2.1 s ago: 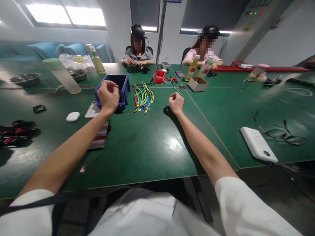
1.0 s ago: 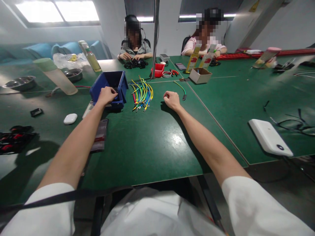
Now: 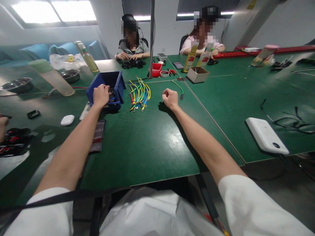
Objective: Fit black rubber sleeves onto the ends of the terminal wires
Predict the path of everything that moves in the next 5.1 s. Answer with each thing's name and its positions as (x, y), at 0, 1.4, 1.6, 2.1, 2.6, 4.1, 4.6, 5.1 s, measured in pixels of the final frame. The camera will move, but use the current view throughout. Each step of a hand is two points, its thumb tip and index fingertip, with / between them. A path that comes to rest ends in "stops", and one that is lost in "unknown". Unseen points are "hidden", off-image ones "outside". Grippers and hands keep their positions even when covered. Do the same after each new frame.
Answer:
black rubber sleeve: (109, 89) (156, 128) (151, 124) (149, 126) (155, 131) (151, 130) (152, 130) (146, 122)
green-yellow terminal wire: hidden hidden hidden hidden hidden (142, 87) (139, 82) (143, 67)
left hand: (109, 87)/(109, 90) (155, 129)/(159, 128) (153, 126)/(155, 123) (153, 127)/(155, 127) (157, 133)/(161, 132) (154, 131)/(158, 131) (155, 131)/(158, 130) (150, 123)/(152, 121)
right hand: (165, 96)/(163, 96) (164, 95)/(163, 96) (162, 97)/(161, 97) (145, 96)/(147, 100) (141, 98)/(145, 100) (140, 89)/(142, 94) (140, 90)/(142, 90) (142, 88)/(143, 87)

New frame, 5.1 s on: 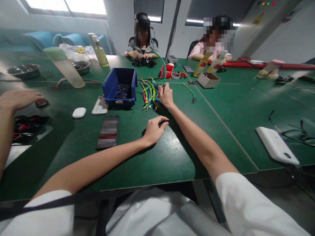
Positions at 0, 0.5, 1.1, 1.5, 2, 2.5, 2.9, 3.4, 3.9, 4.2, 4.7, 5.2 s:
green-yellow terminal wire: (164, 66) (161, 78) (174, 92) (179, 90) (186, 88) (191, 91) (192, 91) (197, 90) (198, 90) (198, 88) (197, 89) (195, 91)
left hand: (167, 123)/(169, 121) (163, 120)/(164, 116) (163, 120)/(164, 117) (165, 121)/(166, 119) (166, 122)/(166, 119) (166, 121)/(166, 119) (166, 122)/(167, 120) stops
right hand: (159, 87)/(160, 87) (159, 98)/(162, 99) (174, 110)/(175, 112) (177, 111)/(177, 113) (180, 109)/(180, 112) (181, 110)/(182, 112) (180, 111)/(181, 112) (180, 111)/(181, 113) (179, 112)/(181, 113) stops

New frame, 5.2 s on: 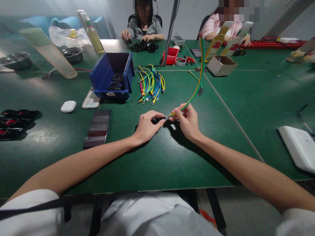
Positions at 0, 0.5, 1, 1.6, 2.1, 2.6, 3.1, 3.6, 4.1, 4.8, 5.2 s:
green-yellow terminal wire: (201, 79) (201, 78) (201, 81) (201, 83) (204, 86) (208, 89) stops
right hand: (176, 109)/(179, 110) (175, 109)/(178, 110) (174, 111)/(177, 110) (172, 113)/(179, 110) (171, 114)/(178, 113) (171, 114)/(177, 114) (173, 113)/(178, 113) (171, 114)/(177, 114) stops

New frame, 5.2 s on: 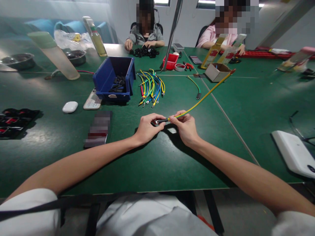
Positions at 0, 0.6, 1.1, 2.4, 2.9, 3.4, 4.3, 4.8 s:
black rubber sleeve: (161, 121) (161, 121) (162, 121) (163, 122) (165, 119) (170, 117) (201, 92) (201, 93)
green-yellow terminal wire: (206, 96) (204, 95) (208, 95) (201, 94) (193, 86) (193, 81) (209, 59) (205, 68)
right hand: (170, 118)/(176, 118) (170, 118)/(176, 117) (171, 117)/(176, 117) (169, 119)/(179, 100) (170, 115)/(181, 98) (174, 111)/(185, 94) (203, 82)/(204, 69) unknown

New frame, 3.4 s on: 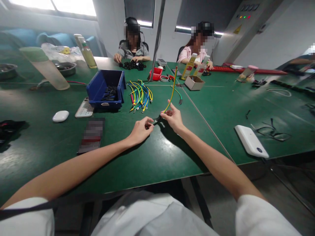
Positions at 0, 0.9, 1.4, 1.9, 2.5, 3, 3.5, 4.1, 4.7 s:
black rubber sleeve: (157, 120) (181, 98) (182, 100) (183, 101) (183, 102) (182, 101) (182, 101) hidden hidden
green-yellow terminal wire: (173, 90) (184, 74) (182, 80) (181, 85) (180, 89) stops
left hand: (153, 127)/(154, 123) (153, 128)/(155, 127) (154, 128)/(155, 127) (153, 128)/(155, 127) (153, 128)/(155, 127) (154, 128)/(155, 127) (153, 128)/(155, 127) (153, 128)/(155, 128) (115, 87)/(117, 85)
right hand: (160, 114)/(169, 100) (181, 91)/(182, 81) unknown

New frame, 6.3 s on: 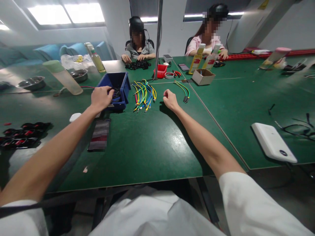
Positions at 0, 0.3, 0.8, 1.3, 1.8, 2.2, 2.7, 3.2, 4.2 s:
black rubber sleeve: (112, 91) (127, 97) (159, 143) (157, 142) (156, 141) (156, 142) (156, 140) (156, 140) (151, 134)
left hand: (114, 91)/(113, 90) (129, 100)/(129, 96) (163, 146)/(166, 142) (161, 145)/(164, 143) (158, 142)/(161, 144) (158, 143)/(161, 145) (157, 143)/(161, 143) (158, 141)/(162, 143) (154, 136)/(158, 134)
right hand: (166, 98)/(164, 96) (166, 99)/(165, 97) (166, 99)/(165, 97) (166, 101)/(164, 98) (140, 98)/(143, 98) (139, 99)/(142, 95) (140, 101)/(141, 98) (140, 98)/(144, 96) (144, 100)/(148, 100)

